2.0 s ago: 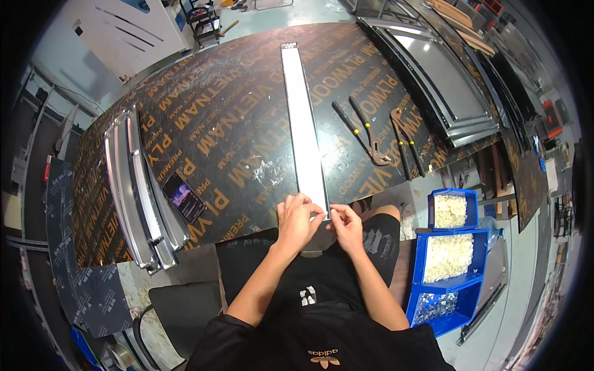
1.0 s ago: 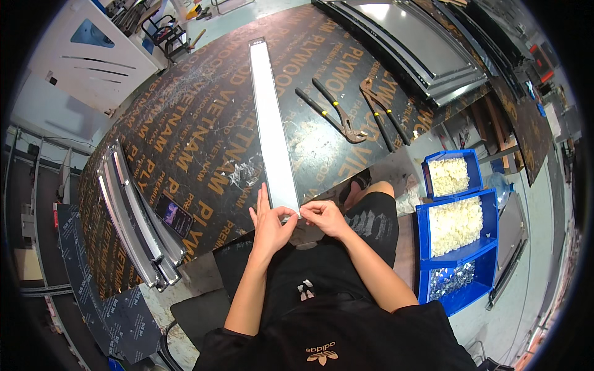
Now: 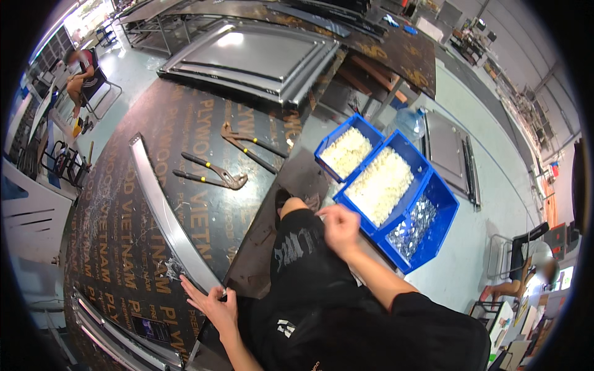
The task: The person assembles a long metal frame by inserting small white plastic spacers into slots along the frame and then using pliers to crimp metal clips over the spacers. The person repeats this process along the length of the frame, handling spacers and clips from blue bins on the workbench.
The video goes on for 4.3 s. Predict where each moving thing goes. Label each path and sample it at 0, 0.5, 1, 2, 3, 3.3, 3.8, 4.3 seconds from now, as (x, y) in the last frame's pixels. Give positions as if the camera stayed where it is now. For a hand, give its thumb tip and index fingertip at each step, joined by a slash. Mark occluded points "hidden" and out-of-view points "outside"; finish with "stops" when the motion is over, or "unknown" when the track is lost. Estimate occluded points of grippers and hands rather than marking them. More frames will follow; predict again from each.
long silver metal frame strip: (163, 217) (169, 214) (179, 207) (177, 209) stops
small white plastic spacer: hidden hidden (371, 181) (220, 264) hidden hidden hidden (220, 275)
left hand: (228, 291)/(222, 295) (227, 285)/(221, 286) (239, 281)/(231, 280) (238, 281)/(228, 279) (237, 280)/(227, 281) (236, 281)/(225, 282) stops
right hand: (328, 211)/(320, 216) (352, 196)/(355, 194) (371, 184)/(370, 181) (221, 261)/(218, 252) (230, 273)/(231, 274) (231, 274)/(231, 273) (235, 268)/(234, 270) (238, 275)/(236, 270)

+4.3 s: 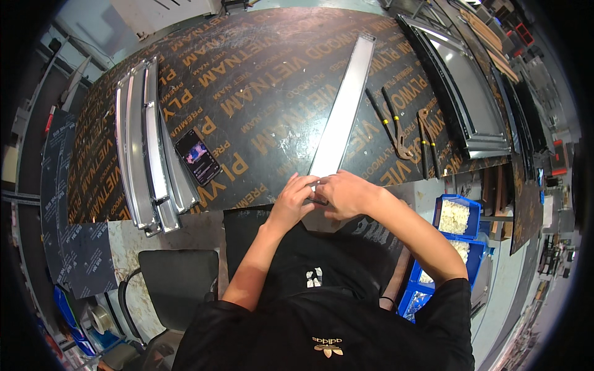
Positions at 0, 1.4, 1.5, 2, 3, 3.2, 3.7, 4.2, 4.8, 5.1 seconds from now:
long silver metal frame strip: (343, 110) (342, 105) (341, 105) (340, 97) (339, 104) (338, 104) (339, 111) (350, 119) (365, 129) (365, 129)
small metal clip: hidden hidden hidden hidden (471, 277) (470, 249) (408, 207) (354, 220) stops
left hand: (314, 202)/(308, 198) (306, 193)/(299, 190) (306, 192)/(296, 191) (305, 193)/(298, 190) (304, 201)/(304, 193) (304, 203)/(303, 194) (308, 202)/(307, 192) (324, 209)/(326, 201) (346, 219)/(349, 210) (345, 220)/(349, 211)
right hand: (329, 204)/(329, 199) (464, 298)/(463, 293) (451, 307)/(448, 307) (425, 295)/(426, 294) (472, 281)/(471, 281) (463, 254)/(465, 251) (408, 212)/(408, 209) (357, 222)/(359, 216) stops

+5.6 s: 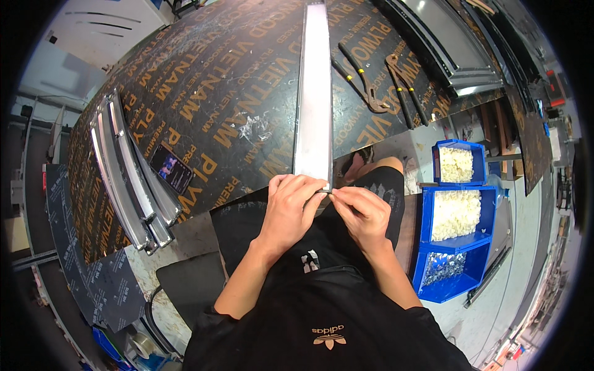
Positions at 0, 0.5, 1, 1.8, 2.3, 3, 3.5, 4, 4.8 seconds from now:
long silver metal frame strip: (316, 95) (314, 94) (315, 100) (308, 83) (311, 85) stops
pliers with black and yellow handles: (360, 80) (360, 80) (360, 80) (360, 80) (359, 118) (371, 174) (363, 181) (362, 194) (363, 192)
left hand: (322, 197)/(324, 186) (331, 203)/(320, 191) (330, 211)/(319, 199) (299, 181)/(293, 171) (301, 181)/(294, 170) (319, 179)/(314, 168) (319, 177)/(311, 170) stops
right hand: (334, 198)/(337, 191) (334, 197)/(343, 190) (332, 202)/(342, 189) (367, 84)/(345, 79) (374, 117)/(365, 108) (378, 171)/(365, 143) (358, 177)/(355, 177) (353, 192)/(358, 199) (339, 185)/(354, 194)

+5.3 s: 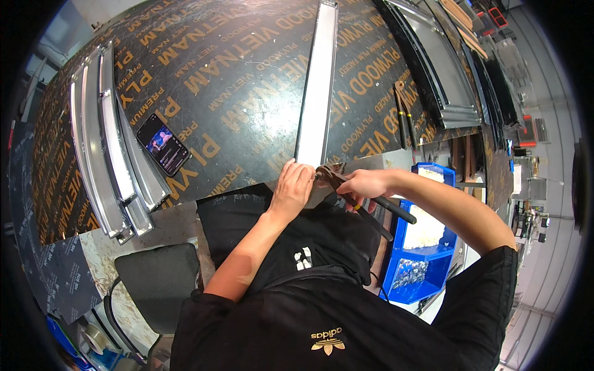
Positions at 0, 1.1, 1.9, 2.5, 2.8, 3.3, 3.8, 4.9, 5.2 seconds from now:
long silver metal frame strip: (318, 84) (303, 86) (304, 84) (260, 90) stops
pliers with black and yellow handles: (363, 198) (377, 199) (374, 124) stops
left hand: (312, 180)/(312, 173) (309, 181)/(306, 170) (307, 189)/(303, 177) (339, 207)/(341, 192) (324, 221)/(317, 218) (325, 216)/(318, 212) (325, 212)/(318, 209) (321, 199)/(321, 198) (322, 194)/(323, 192)
right hand: (341, 193)/(342, 200) (373, 186)/(371, 175) (326, 146)/(330, 132) (374, 142)/(367, 132) (416, 191)/(414, 181) (412, 190)/(412, 190) (417, 184)/(418, 186) (330, 201)/(330, 195) (331, 197)/(328, 193)

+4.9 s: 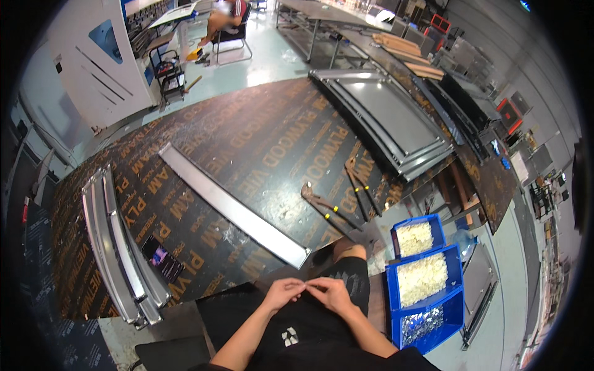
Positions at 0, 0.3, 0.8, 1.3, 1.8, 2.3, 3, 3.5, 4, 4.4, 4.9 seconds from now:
small white plastic spacer: (305, 284) (306, 281) (306, 284) (288, 255) hidden hidden hidden hidden hidden hidden hidden
left hand: (304, 287)/(305, 286) (302, 283)/(304, 281) (305, 285)/(304, 281) (287, 261)/(287, 257) (287, 269)/(285, 268) (290, 276)/(283, 267) (299, 273)/(291, 270) (305, 276)/(297, 269) (300, 276)/(298, 267) stops
right hand: (309, 288)/(308, 282) (309, 284)/(307, 281) (310, 286)/(308, 281) (305, 262)/(297, 266) (297, 263)/(292, 267) (300, 262)/(298, 260) (398, 274)/(402, 271) (409, 275)/(410, 275) (432, 260)/(432, 257) (334, 241)/(334, 243) (302, 260)/(303, 257)

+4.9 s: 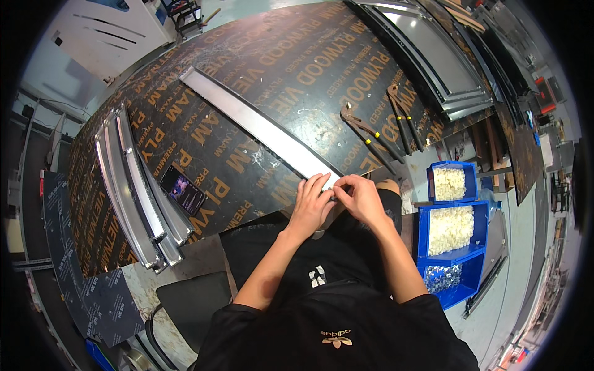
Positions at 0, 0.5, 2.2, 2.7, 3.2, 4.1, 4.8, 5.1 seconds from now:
long silver metal frame strip: (263, 128) (262, 128) (263, 132) (275, 135) (266, 131) (265, 129) (264, 131) (267, 134)
small metal clip: hidden hidden hidden hidden hidden hidden (418, 218) (362, 207)
left hand: (332, 204)/(331, 193) (332, 204)/(331, 193) (325, 202)/(327, 192) (327, 200)/(321, 197) (324, 193)/(317, 191) (332, 196)/(325, 196) stops
right hand: (337, 188)/(339, 185) (342, 191)/(341, 191) (333, 206)/(329, 195) (449, 235)/(452, 232) (433, 267)/(435, 268) (446, 276)/(446, 277) (419, 219)/(422, 217) (363, 210)/(365, 205)

